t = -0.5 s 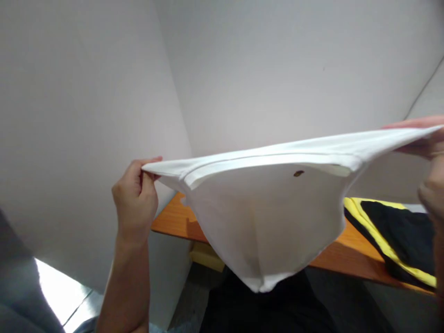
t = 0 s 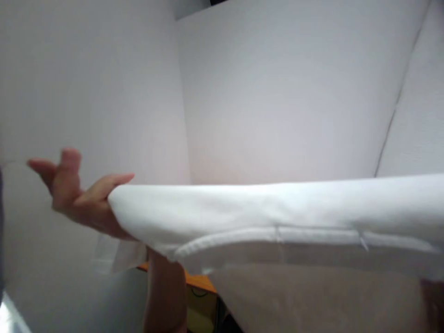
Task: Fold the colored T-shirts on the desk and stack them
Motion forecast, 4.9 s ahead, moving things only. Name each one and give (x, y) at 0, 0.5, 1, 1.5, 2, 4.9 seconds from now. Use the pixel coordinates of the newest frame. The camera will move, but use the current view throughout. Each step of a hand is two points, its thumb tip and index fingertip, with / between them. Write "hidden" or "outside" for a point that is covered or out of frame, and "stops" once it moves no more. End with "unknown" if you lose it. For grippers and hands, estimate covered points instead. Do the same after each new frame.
white T-shirt: (298, 245) (292, 226) (279, 252) (284, 264) (284, 264) (259, 280)
left hand: (117, 170)/(122, 174) (225, 167)/(222, 163) (244, 218)/(238, 213) (244, 217)/(237, 211) (243, 214)/(241, 210) unknown

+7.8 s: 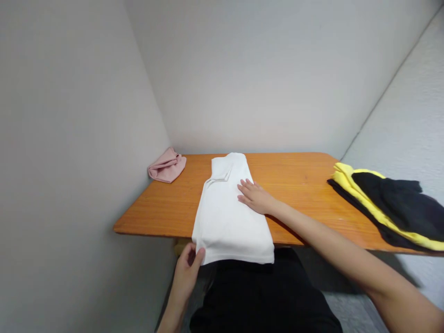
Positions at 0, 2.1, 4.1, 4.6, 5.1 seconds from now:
white T-shirt: (231, 215) (238, 233) hidden hidden (431, 201)
pink T-shirt: (166, 166) (166, 166) (166, 166) (168, 162) (228, 202)
right hand: (241, 197)/(242, 189) (316, 248)/(308, 236) unknown

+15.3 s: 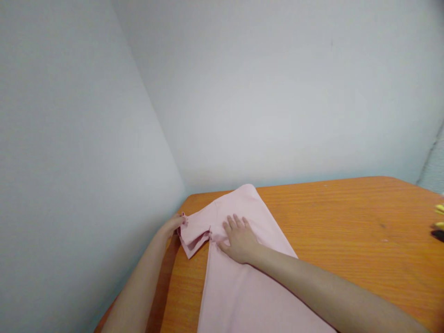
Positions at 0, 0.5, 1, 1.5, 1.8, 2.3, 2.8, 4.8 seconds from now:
pink T-shirt: (250, 273) (250, 277) (240, 279) (261, 281) (249, 270) (264, 282) (264, 282) (303, 323)
left hand: (190, 218)/(188, 221) (209, 183)/(210, 187) (240, 226)/(236, 214) (250, 230)/(243, 216) (249, 228)/(241, 213) (251, 217)/(247, 208) (236, 267)/(239, 245) (191, 285)/(219, 283)
right hand: (216, 241)/(224, 221) (210, 253)/(214, 228) outside/(247, 284) (230, 193)/(233, 190) (224, 191)/(227, 188) (264, 224)/(267, 208) (284, 314)/(275, 262) unknown

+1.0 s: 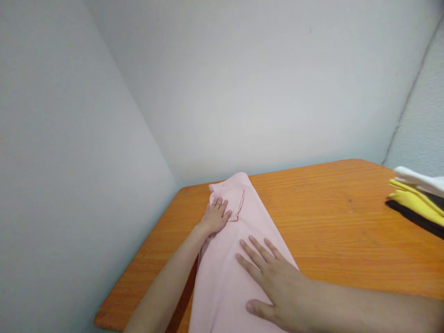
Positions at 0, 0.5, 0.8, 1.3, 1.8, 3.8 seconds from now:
pink T-shirt: (232, 259) (250, 258) (240, 250) (253, 258) (253, 258) (282, 285)
left hand: (231, 213)/(227, 202) (239, 216)/(233, 203) (239, 214)/(231, 202) (241, 204)/(237, 196) (227, 248)/(230, 230) (183, 264)/(208, 260)
right hand: (248, 317)/(237, 261) (220, 183)/(223, 180) (215, 182)/(218, 179) (252, 209)/(256, 195) (267, 281)/(261, 241) unknown

